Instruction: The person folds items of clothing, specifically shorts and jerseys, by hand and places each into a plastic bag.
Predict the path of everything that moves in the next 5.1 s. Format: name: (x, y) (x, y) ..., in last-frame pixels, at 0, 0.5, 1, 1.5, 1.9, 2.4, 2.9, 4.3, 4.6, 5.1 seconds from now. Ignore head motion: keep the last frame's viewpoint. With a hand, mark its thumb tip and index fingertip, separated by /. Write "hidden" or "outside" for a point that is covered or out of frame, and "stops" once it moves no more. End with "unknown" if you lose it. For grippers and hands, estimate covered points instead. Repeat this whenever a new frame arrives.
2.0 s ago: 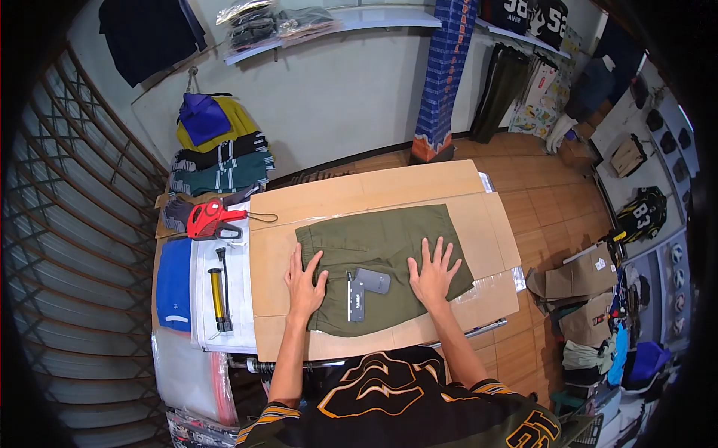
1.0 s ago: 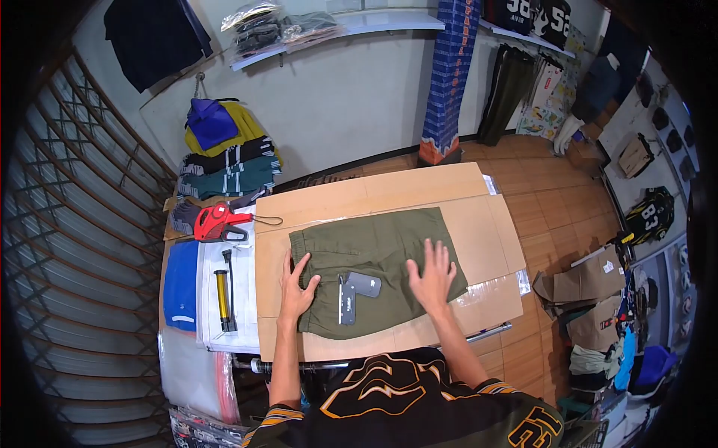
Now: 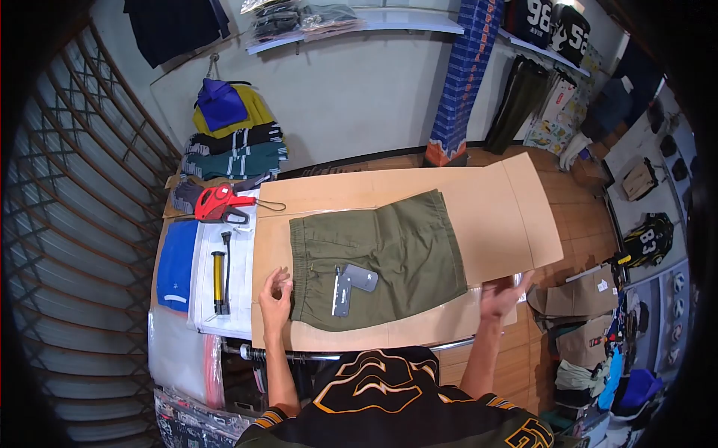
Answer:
olive green shorts: (379, 262) (379, 262) (379, 262) (379, 262) (325, 268) (325, 263) (330, 255) (324, 255) stops
cardboard folding board flap: (494, 224) (288, 236) (304, 222) (445, 244) stops
left hand: (290, 283)/(280, 269) (268, 310)/(265, 303) (269, 312)/(267, 306) (304, 299)/(293, 288) (366, 303)/(339, 280) (343, 270)/(312, 256) (346, 256)/(329, 231) (214, 360)/(203, 359) (209, 361)/(206, 360) (198, 368)/(194, 370)
right hand: (530, 271)/(516, 254) (358, 299)/(360, 276) (366, 298)/(372, 298) (389, 283)/(383, 277) (343, 241)/(332, 228) (360, 253)/(357, 237) (367, 291)/(372, 271) (317, 260)/(325, 231) stops

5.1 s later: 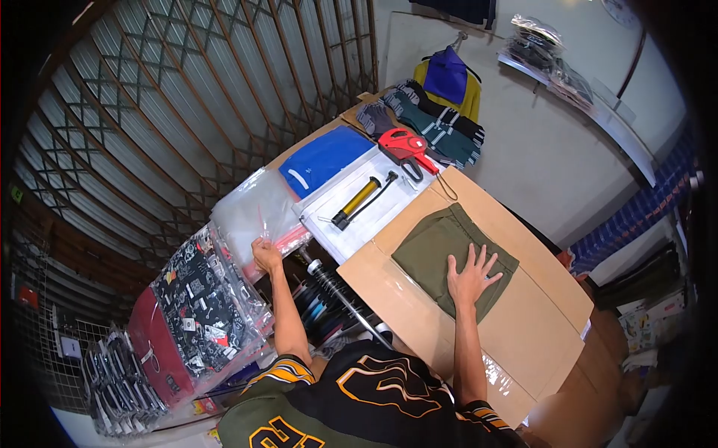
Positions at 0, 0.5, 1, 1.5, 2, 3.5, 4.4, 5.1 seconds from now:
clear plastic zip bag: (254, 215) (270, 209) (469, 265) (544, 332) (584, 349) (581, 385) (555, 361) (554, 361)
left hand: (266, 242)/(260, 239) (314, 223)/(311, 217) (477, 291)/(471, 290) (529, 370)/(524, 366) (537, 373)/(541, 371) (589, 335)/(588, 329) (545, 292)/(547, 290) (498, 280)/(513, 265)
right hand: (452, 258)/(474, 246) (455, 266)/(473, 252) (529, 337)/(534, 329) (554, 363)/(562, 353) (567, 391)/(569, 389) (544, 407)/(549, 409) (496, 365)/(496, 369) (497, 348)/(499, 351)

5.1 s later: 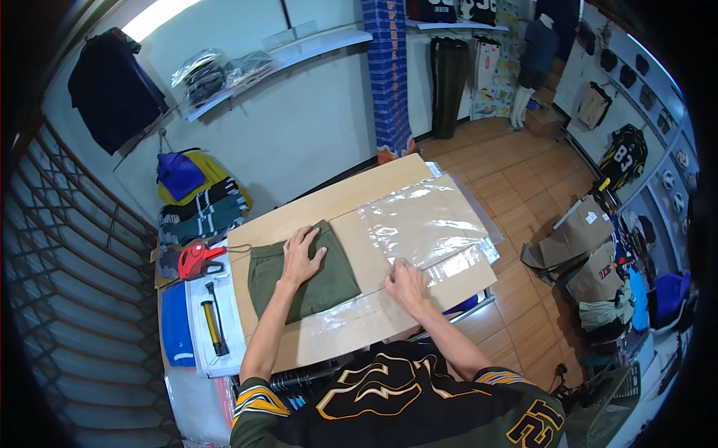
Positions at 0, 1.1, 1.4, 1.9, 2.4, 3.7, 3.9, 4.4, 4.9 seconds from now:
olive green shorts: (303, 274) (336, 259) (335, 259) (339, 254) (342, 252) (428, 225) (444, 217) stops
left hand: (324, 250)/(318, 230) (371, 241)/(375, 226) (373, 243)/(377, 227) (371, 226)/(360, 212) (320, 257)/(300, 241) (402, 279)/(384, 238) (419, 268)/(402, 227) (398, 258)/(385, 238) (385, 259)/(376, 251)
right hand: (390, 274)/(396, 272) (392, 233)/(397, 236) (393, 239)/(399, 241) (392, 270)/(397, 268) (391, 271)/(398, 273) (444, 257)/(447, 259) (463, 248)/(465, 250) (489, 208)/(497, 201) (469, 201)/(467, 201)

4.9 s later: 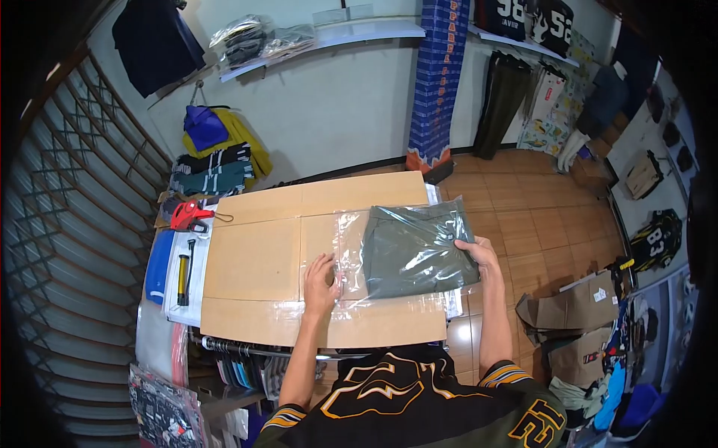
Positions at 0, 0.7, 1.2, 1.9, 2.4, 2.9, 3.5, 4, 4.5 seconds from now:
olive green shorts: (417, 250) (515, 225) (473, 209) (388, 250) (400, 233) stops
clear plastic zip bag: (404, 252) (506, 227) (461, 215) (389, 261) (401, 242) (400, 246) stops
left hand: (340, 273)/(335, 262) (342, 273)/(337, 263) (344, 278)/(335, 257) (349, 313)/(345, 302) (371, 297)/(365, 278) (347, 306)/(337, 285) (342, 307)/(332, 296) (347, 307)/(338, 299) (351, 308)/(342, 296)
right hand: (456, 242)/(456, 241) (551, 210)/(553, 200) (537, 198)/(532, 167) (391, 210)/(394, 193) (447, 292)/(455, 277) (455, 303)/(459, 296) (452, 304)/(461, 298) (448, 306)/(457, 298) (445, 304)/(456, 298)

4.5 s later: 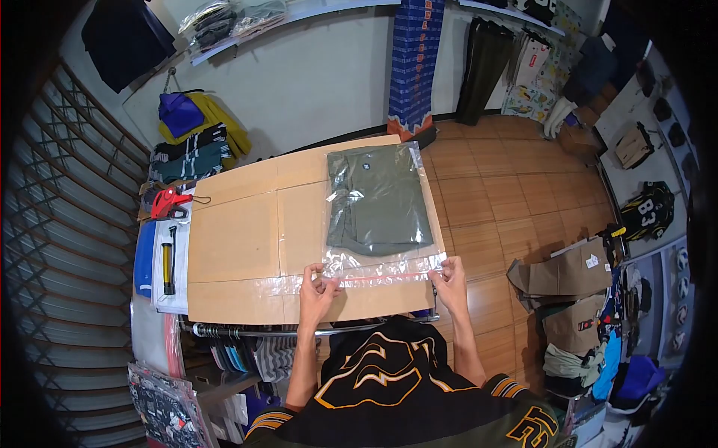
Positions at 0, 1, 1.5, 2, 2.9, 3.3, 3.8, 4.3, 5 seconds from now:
left hand: (334, 279)/(323, 267) (339, 278)/(333, 267) (344, 277)/(340, 270) (350, 276)/(348, 270) (354, 275)/(353, 271) (359, 276)/(355, 271) (364, 276)/(360, 270) (364, 276)/(359, 271) (358, 278)/(348, 273)
right hand: (431, 271)/(442, 264) (427, 270)/(433, 264) (422, 269)/(428, 266) (416, 269)/(424, 267) (410, 272)/(420, 267) (406, 272)/(417, 269) (401, 273)/(413, 271) (404, 273)/(417, 269) (409, 274)/(431, 267)

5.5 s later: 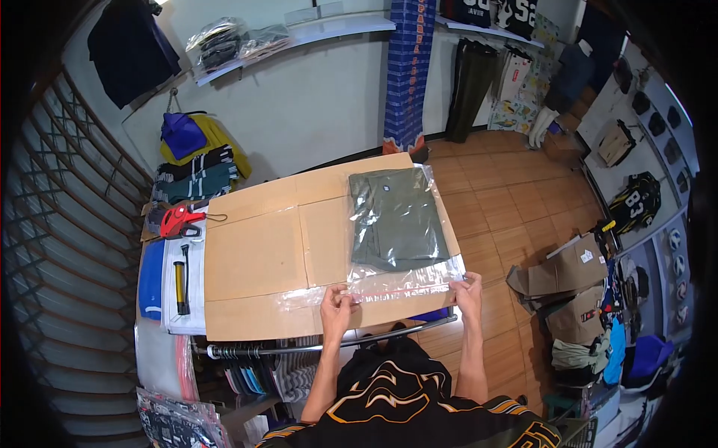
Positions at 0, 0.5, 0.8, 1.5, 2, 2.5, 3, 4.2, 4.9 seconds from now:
olive green shorts: (396, 220) (399, 219) (438, 243) (517, 266) (505, 189) (467, 149) (418, 103) (272, 26) (264, 34)
clear plastic zip bag: (399, 233) (401, 232) (440, 254) (514, 275) (508, 199) (473, 157) (426, 108) (273, 31) (265, 40)
left hand: (348, 295)/(344, 288) (360, 261)/(346, 255) (406, 263)/(392, 262) (511, 245)/(502, 241) (501, 172)/(496, 171) (455, 144)/(449, 146) (402, 105)/(398, 113) (252, 26)/(243, 27) (245, 38)/(242, 34)
right hand: (453, 280)/(467, 272) (440, 256)/(442, 254) (479, 275)/(482, 279) (538, 283)/(528, 287) (519, 201)/(510, 205) (482, 146)/(473, 144) (429, 93)/(419, 92) (289, 18)/(287, 15) (278, 27)/(283, 17)

